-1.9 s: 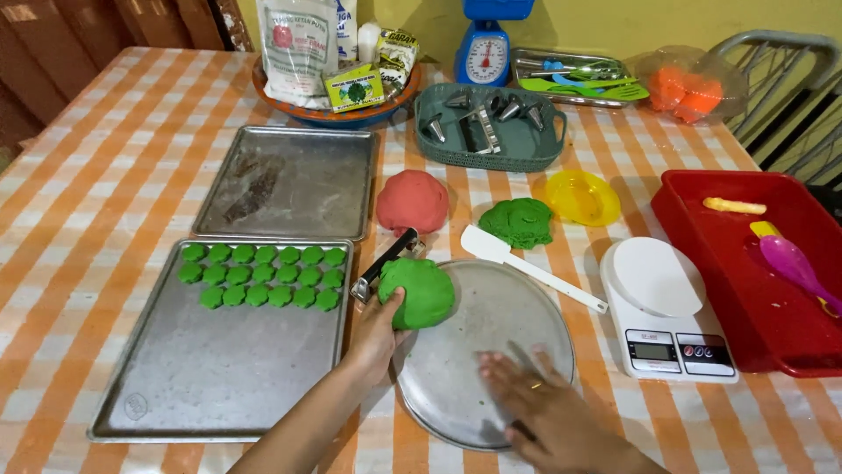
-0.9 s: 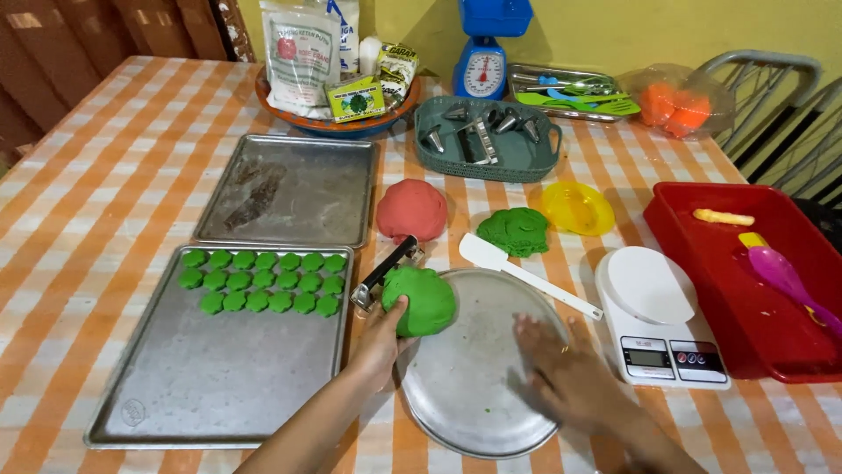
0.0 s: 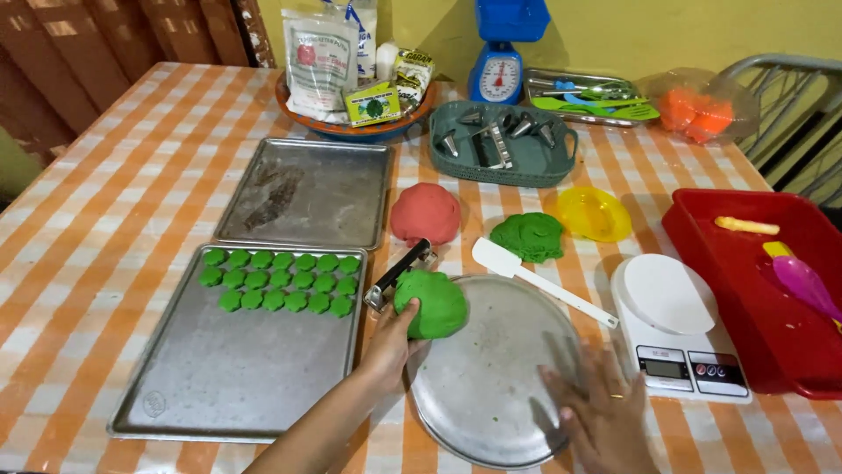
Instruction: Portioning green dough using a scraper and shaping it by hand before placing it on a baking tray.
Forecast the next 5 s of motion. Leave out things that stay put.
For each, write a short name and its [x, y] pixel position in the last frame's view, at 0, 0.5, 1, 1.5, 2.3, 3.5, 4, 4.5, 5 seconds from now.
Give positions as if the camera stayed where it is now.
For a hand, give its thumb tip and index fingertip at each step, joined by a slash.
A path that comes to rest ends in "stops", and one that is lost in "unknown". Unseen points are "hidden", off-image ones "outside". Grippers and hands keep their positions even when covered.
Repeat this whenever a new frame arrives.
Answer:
smooth green dough lump: [432, 304] [439, 304] [479, 357] [504, 353] [501, 355] [508, 351] [502, 357] [492, 354] [490, 361]
left hand: [414, 300]/[407, 290] [423, 301]/[419, 286] [471, 357]/[471, 339] [453, 341]/[460, 333] [458, 341]/[457, 342] [564, 391]/[553, 325] [518, 322]/[512, 298] [500, 286]/[492, 276] [481, 279]/[488, 268]
right hand: [555, 415]/[538, 372] [582, 393]/[572, 383] [497, 363]/[503, 354] [527, 334]/[534, 314] [476, 289]/[479, 253] [463, 287]/[467, 259] [481, 288]/[466, 275] [477, 327]/[483, 284] [459, 372]/[458, 312]

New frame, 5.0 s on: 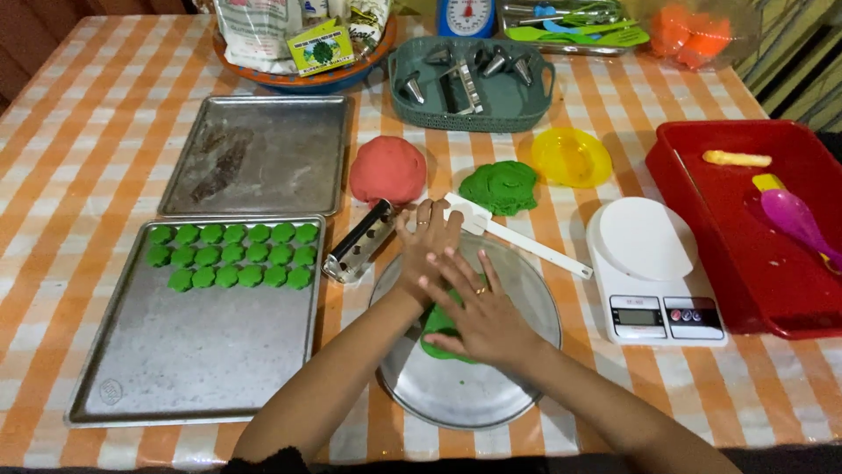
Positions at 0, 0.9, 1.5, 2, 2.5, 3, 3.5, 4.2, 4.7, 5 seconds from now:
left hand: [448, 236]/[455, 223] [488, 287]/[493, 247] [530, 276]/[536, 272] [502, 264]/[520, 250] [485, 252]/[495, 241] [465, 229]/[475, 215] [497, 264]/[499, 257] [471, 305]/[474, 286] [480, 285]/[493, 264] [472, 319]/[483, 283]
right hand: [422, 337]/[416, 276] [530, 233]/[538, 198] [609, 217]/[629, 189] [617, 215]/[641, 189] [602, 220]/[619, 195] [515, 258]/[499, 244] [513, 262]/[504, 245] [509, 267]/[494, 245] [508, 275]/[498, 244] [515, 272]/[496, 241]

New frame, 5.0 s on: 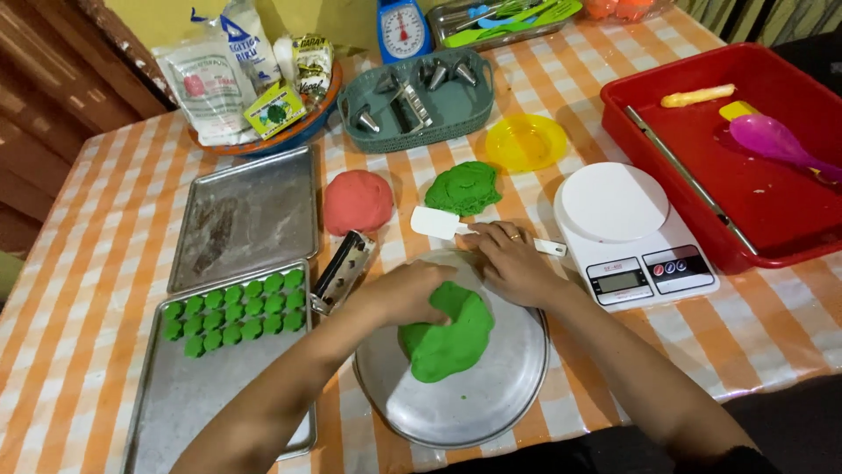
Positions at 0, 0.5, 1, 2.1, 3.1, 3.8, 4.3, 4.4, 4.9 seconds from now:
smooth green dough lump: [446, 332] [439, 309] [454, 324] [440, 325] stops
left hand: [444, 319]/[454, 283] [433, 296]/[439, 279] [448, 373]/[449, 350] [482, 304]/[480, 292] [422, 240]/[435, 233] [446, 351]/[430, 304] [469, 371]/[423, 296] [467, 371]/[422, 295] [428, 358]/[420, 301]
right hand: [490, 265]/[464, 240] [494, 265]/[468, 236] [477, 263]/[465, 236] [484, 260]/[468, 231] [484, 257]/[470, 236] [435, 330]/[421, 297] [432, 339]/[428, 287] [433, 339]/[432, 285] [456, 345]/[432, 284]

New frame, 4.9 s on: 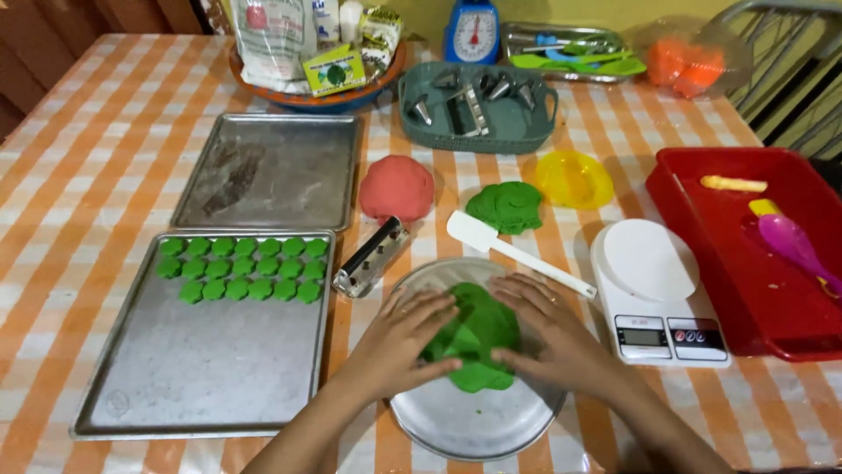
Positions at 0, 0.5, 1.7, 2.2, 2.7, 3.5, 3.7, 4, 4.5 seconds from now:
smooth green dough lump: [472, 337] [473, 327] [471, 314] [470, 310] [471, 304] [467, 316] [467, 317] [470, 313] [474, 311]
left hand: [462, 369]/[459, 308] [474, 376]/[461, 358] [464, 350]/[461, 338] [459, 356]/[461, 318] [456, 338]/[458, 333] [445, 345]/[456, 332] [455, 360]/[455, 333] [455, 351]/[457, 327] [466, 341]/[474, 320]
right hand: [494, 363]/[484, 296] [470, 387]/[466, 338] [476, 360]/[475, 339] [481, 348]/[480, 331] [483, 342]/[478, 329] [491, 345]/[476, 329] [494, 344]/[479, 328] [479, 362]/[480, 332] [487, 339]/[480, 317]

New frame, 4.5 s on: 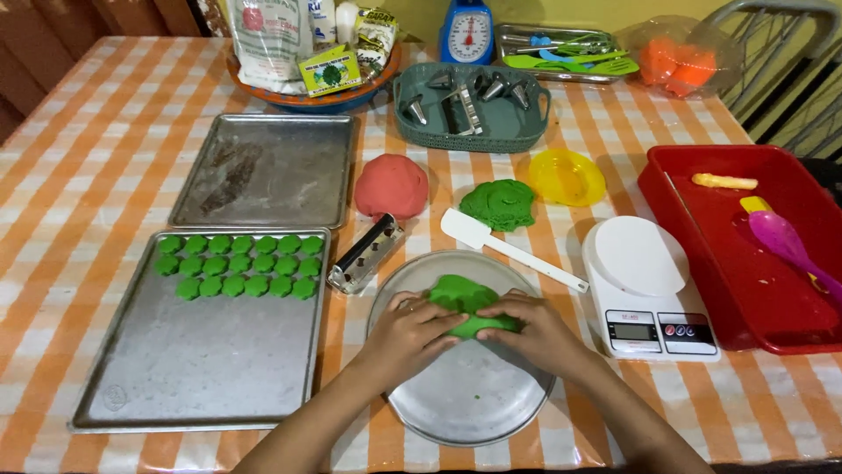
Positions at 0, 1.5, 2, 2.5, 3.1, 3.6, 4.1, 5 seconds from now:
smooth green dough lump: [466, 308] [462, 330] [473, 326] [470, 322] [459, 308] [456, 288] [463, 308] [467, 325]
left hand: [458, 338]/[466, 317] [461, 356]/[461, 327] [471, 354]/[469, 307] [455, 339]/[462, 299] [436, 318]/[455, 292] [459, 317]/[452, 268] [456, 294]/[449, 297] [456, 332]/[452, 321]
right hand: [479, 336]/[472, 314] [469, 351]/[465, 324] [463, 341]/[462, 313] [463, 342]/[464, 307] [464, 325]/[457, 293] [469, 280]/[470, 281] [475, 319]/[468, 286] [455, 337]/[454, 316]

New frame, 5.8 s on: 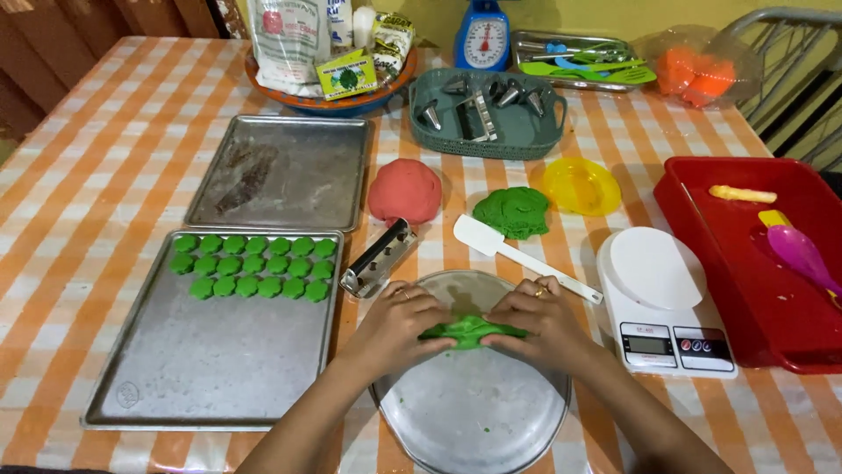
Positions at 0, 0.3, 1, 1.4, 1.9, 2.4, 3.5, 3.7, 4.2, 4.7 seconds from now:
smooth green dough lump: [468, 330] [464, 332] [487, 328] [474, 336] [470, 322] [476, 318] [471, 320] [468, 325] stops
left hand: [456, 342]/[447, 323] [450, 342]/[444, 323] [465, 345]/[465, 309] [444, 324]/[461, 299] [466, 370]/[479, 302] [471, 360]/[479, 299] [468, 350]/[476, 309] [471, 370]/[475, 326] [476, 369]/[480, 341] [471, 357]/[483, 330]
right hand: [476, 339]/[479, 319] [477, 341]/[481, 329] [498, 353]/[502, 316] [474, 363]/[483, 342] [479, 371]/[472, 319] [483, 355]/[470, 319] [492, 338]/[472, 302] [478, 362]/[466, 321] [475, 357]/[466, 336] [474, 383]/[463, 329]

